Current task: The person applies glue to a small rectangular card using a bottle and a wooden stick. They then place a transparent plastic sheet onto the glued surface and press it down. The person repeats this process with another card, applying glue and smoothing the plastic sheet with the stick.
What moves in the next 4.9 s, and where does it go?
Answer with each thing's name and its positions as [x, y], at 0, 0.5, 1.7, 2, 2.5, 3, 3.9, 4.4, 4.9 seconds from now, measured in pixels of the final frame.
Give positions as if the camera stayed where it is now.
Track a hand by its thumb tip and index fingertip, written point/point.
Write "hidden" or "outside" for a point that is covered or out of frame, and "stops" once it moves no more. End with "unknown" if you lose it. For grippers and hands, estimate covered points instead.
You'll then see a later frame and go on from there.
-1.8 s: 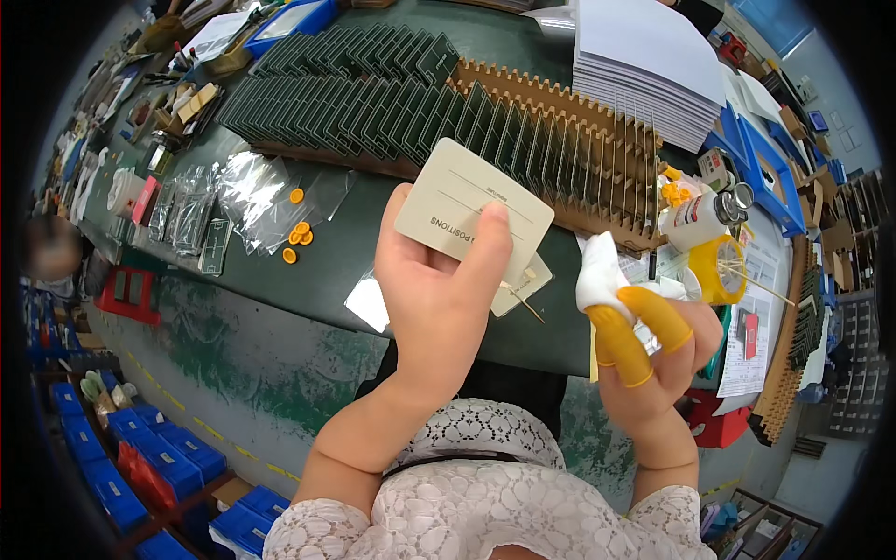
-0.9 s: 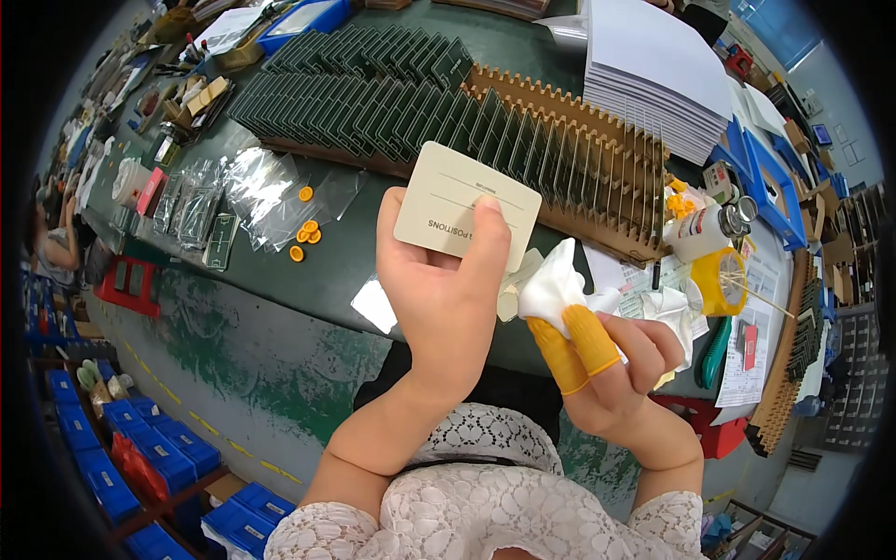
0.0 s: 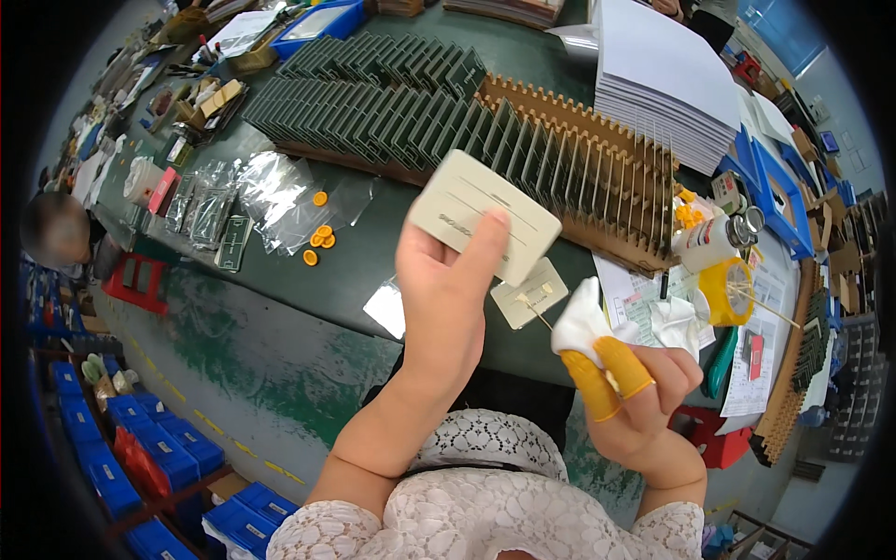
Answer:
green and cream printed card: [484, 217] [533, 249] [567, 339] [570, 342] [546, 332] [532, 306] [556, 318] [565, 300] [557, 316]
white wiping cloth: [581, 321] [612, 332] [679, 287] [653, 287] [594, 286] [670, 309] [702, 318] stops
left hand: [498, 209]/[475, 185] [548, 251]/[540, 222] [565, 347]/[566, 334] [568, 356]/[567, 334] [572, 354]/[571, 329] [528, 313]/[532, 295] [553, 327]/[543, 272] [525, 326]/[564, 307] [532, 323]/[544, 312]
right hand: [583, 375]/[578, 364] [627, 346]/[637, 323] [682, 327]/[688, 306] [643, 340]/[650, 325] [597, 351]/[597, 344] [666, 335]/[668, 308] [584, 329]/[622, 236] [588, 306]/[618, 230] [660, 309]/[678, 254]

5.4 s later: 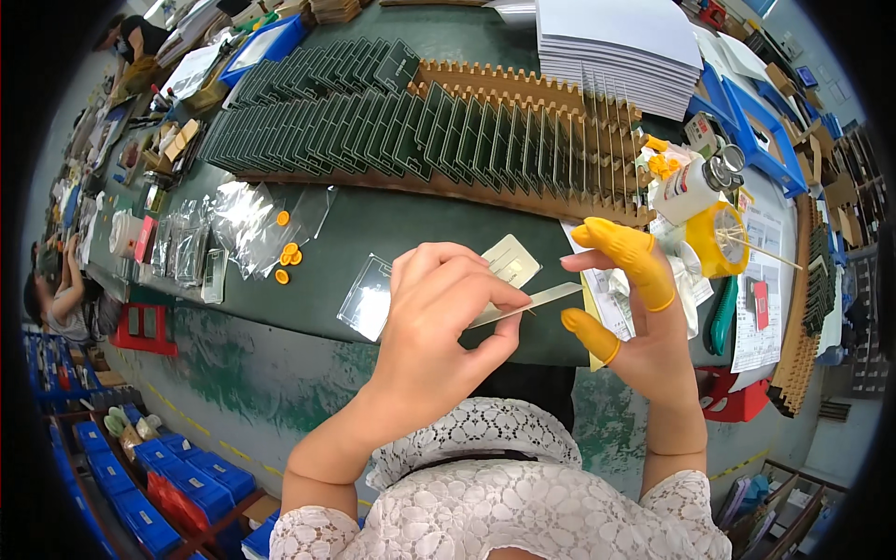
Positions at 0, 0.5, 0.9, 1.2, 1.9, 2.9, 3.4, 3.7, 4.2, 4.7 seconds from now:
green and cream printed card: [524, 305] [526, 309] [495, 251] [394, 32] [392, 71] [378, 70] [380, 74] [412, 65] stops
left hand: [499, 317]/[510, 306] [504, 318]/[513, 302] [487, 260]/[472, 231] [394, 25]/[373, 5] [396, 65]/[387, 38] [385, 60]/[374, 36] [384, 58]/[380, 32] [438, 20]/outside [505, 216]/[533, 208] [532, 343]/[554, 342]
right hand: [568, 318]/[585, 230] [551, 322]/[572, 244] [584, 303]/[629, 212] [644, 264]/[678, 233] [647, 272]/[675, 245] [716, 318]/[666, 256] [726, 321]/[664, 257] [731, 329]/[625, 251] [723, 294]/[591, 220] [689, 269]/[547, 206]

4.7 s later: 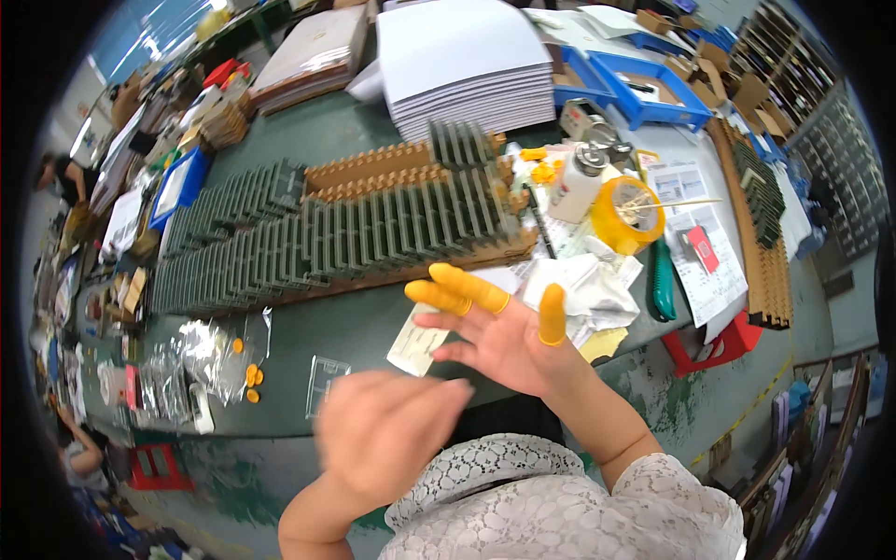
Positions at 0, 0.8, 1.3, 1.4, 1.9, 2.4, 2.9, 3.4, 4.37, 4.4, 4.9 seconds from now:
left hand: [443, 395]/[447, 393] [324, 277]/[317, 276] [515, 140]/[503, 129] [498, 233]/[486, 226] [253, 379]/[248, 374] [241, 368]/[242, 364] [406, 394]/[397, 380] [420, 390]/[414, 376] [429, 369]/[416, 358] [428, 368]/[418, 359] [432, 380]/[417, 371]
right hand: [563, 278]/[428, 270] [462, 370]/[466, 301] [566, 347]/[565, 303] [568, 337]/[560, 300] [498, 351]/[480, 326] [474, 323]/[413, 340] [430, 387]/[412, 362] [442, 372]/[433, 356] [430, 368]/[432, 363] [429, 367]/[429, 363] [434, 358]/[417, 324]

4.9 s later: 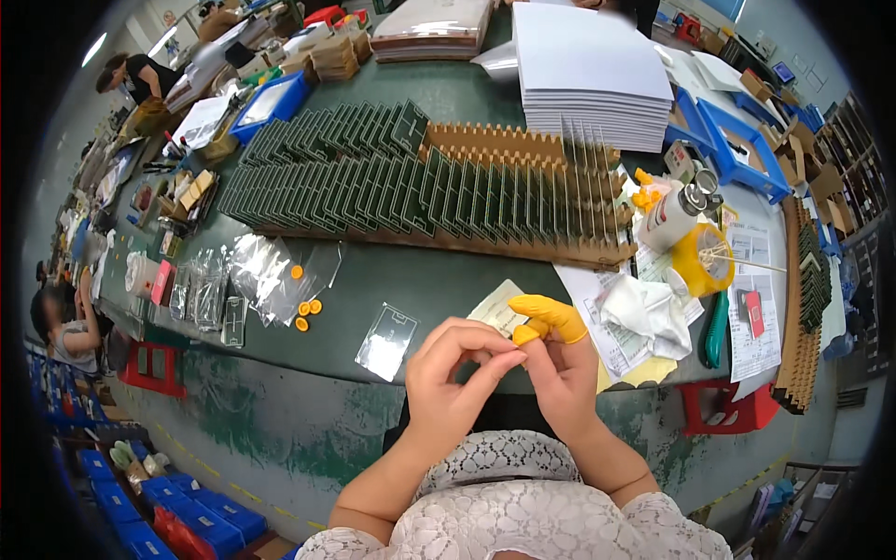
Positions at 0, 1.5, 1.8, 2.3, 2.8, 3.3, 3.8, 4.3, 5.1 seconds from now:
green and cream printed card: [386, 342] [386, 342] [386, 342] [386, 342] [386, 342] [386, 342] [386, 342] [397, 341] [362, 348]
left hand: [511, 356]/[502, 343] [495, 358]/[502, 334] [489, 326]/[475, 335] [496, 336]/[490, 354] [515, 345]/[490, 357] [511, 342]/[497, 361] [478, 355]/[454, 362] [403, 340]/[394, 342] [310, 313]/[326, 316]
right hand: [519, 335]/[515, 298] [496, 340]/[502, 298] [486, 346]/[495, 307] [489, 344]/[495, 315] [501, 341]/[504, 309] [510, 338]/[506, 305] [511, 318]/[509, 292] [451, 345]/[447, 302] [410, 366]/[408, 306]

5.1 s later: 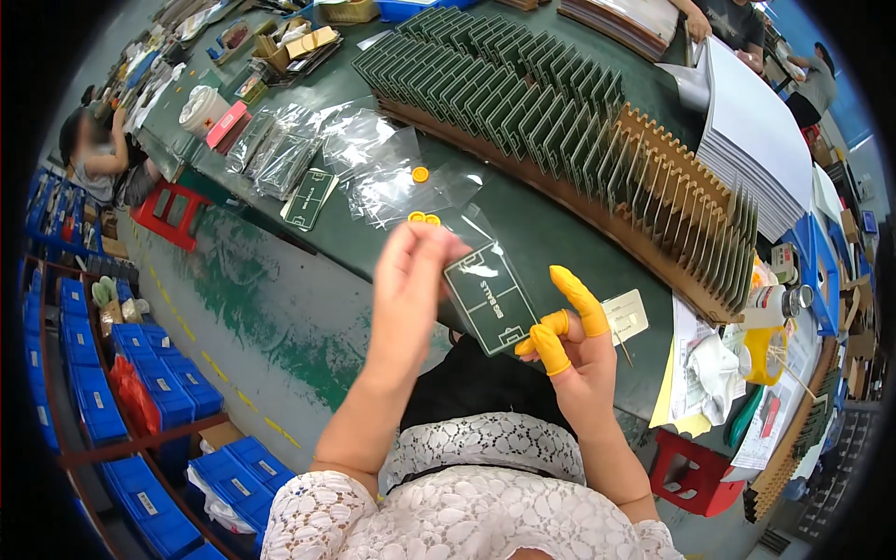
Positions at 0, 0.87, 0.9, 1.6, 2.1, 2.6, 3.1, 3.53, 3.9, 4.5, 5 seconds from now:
green and cream printed card: [491, 297] [580, 348] [580, 350] [565, 346] [574, 346] [584, 351] [574, 379] [579, 377] [573, 359] [590, 359] [594, 362]
left hand: [437, 230]/[450, 240] [564, 361]/[569, 351] [567, 365]/[573, 355] [556, 354]/[547, 338] [550, 343]/[549, 323] [543, 346]/[551, 331] [594, 379]/[604, 350] [588, 384]/[603, 360] [549, 360]/[552, 344] [548, 368]/[560, 344] [553, 375]/[562, 356]
right hand: [534, 337]/[553, 272] [593, 364]/[601, 323] [592, 364]/[600, 322] [581, 370]/[578, 345] [591, 385]/[599, 355] [604, 373]/[616, 348] [560, 393]/[538, 374] [557, 392]/[531, 370] [586, 375]/[596, 356] [608, 373]/[620, 352] [610, 371]/[622, 351]

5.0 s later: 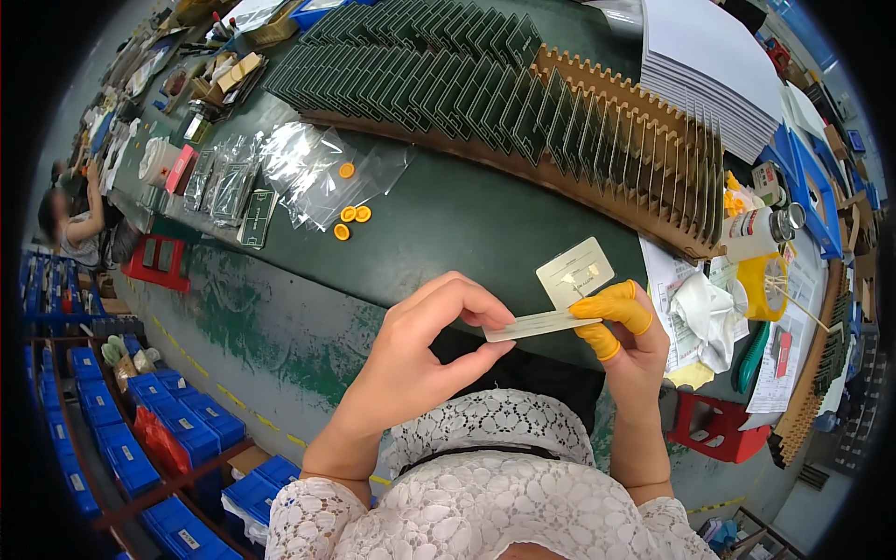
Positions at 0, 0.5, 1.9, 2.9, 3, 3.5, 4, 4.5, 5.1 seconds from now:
green and cream printed card: [542, 325] [516, 349] [494, 326] [516, 325] [516, 326] [498, 314] [486, 307] [499, 329] [508, 326]
left hand: [500, 345]/[500, 323] [509, 376]/[507, 336] [501, 373]/[494, 282] [517, 352]/[519, 293] [516, 353]/[518, 294] [517, 347]/[482, 269] [504, 336]/[469, 257] [506, 350]/[497, 287] [514, 371]/[504, 288]
right hand: [570, 331]/[579, 308] [552, 357]/[552, 334] [605, 322]/[616, 308] [614, 323]/[622, 308] [613, 325]/[622, 309] [608, 319]/[618, 305] [602, 322]/[611, 311] [606, 311]/[614, 294] [597, 317]/[606, 299]

